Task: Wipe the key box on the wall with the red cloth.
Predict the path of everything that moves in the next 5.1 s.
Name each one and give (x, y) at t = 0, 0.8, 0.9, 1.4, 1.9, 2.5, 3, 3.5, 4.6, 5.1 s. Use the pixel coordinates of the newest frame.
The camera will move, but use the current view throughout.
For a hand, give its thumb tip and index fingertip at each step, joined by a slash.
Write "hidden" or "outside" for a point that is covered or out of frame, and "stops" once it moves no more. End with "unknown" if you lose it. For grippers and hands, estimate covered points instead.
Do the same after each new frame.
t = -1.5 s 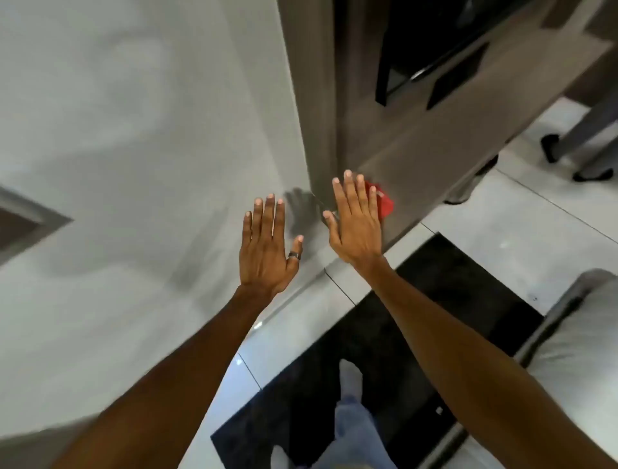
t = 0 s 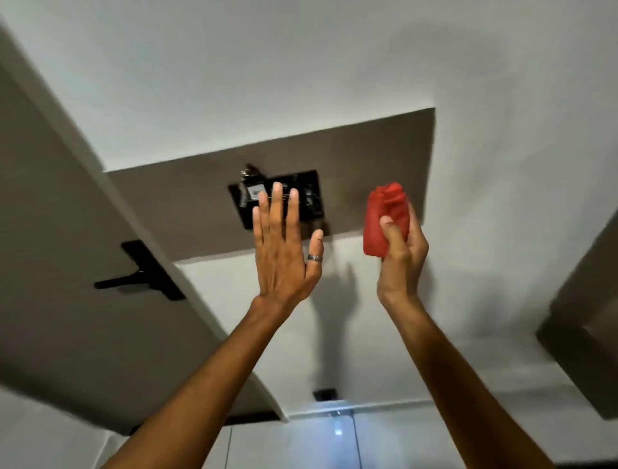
red cloth: (385, 219) (287, 190) (285, 189) (278, 172) (282, 196) (289, 184) (289, 179) (298, 178) (242, 208) (246, 212)
left hand: (314, 227)/(286, 190) (215, 181)/(190, 147) (215, 181)/(190, 147) (222, 196)/(193, 164) (221, 196)/(193, 165) stops
right hand: (382, 219)/(390, 194) (277, 204)/(285, 176) (277, 208)/(283, 177) (271, 186)/(275, 155) (280, 210)/(282, 178) (278, 194)/(283, 167) (278, 188)/(285, 162) (287, 187)/(293, 160) (235, 221)/(238, 195) (243, 225)/(239, 199)

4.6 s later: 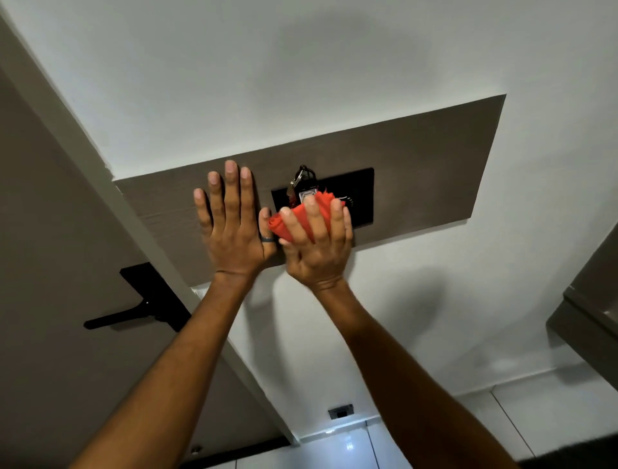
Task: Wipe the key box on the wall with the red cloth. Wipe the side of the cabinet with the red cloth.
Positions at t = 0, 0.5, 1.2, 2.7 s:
red cloth: (305, 217) (308, 221) (344, 189) outside
left hand: (259, 207)/(235, 172) (257, 208)/(234, 172) (257, 206)/(234, 169) outside/(592, 290)
right hand: (283, 233)/(286, 202) (291, 238)/(287, 206) (330, 201)/(336, 168) outside

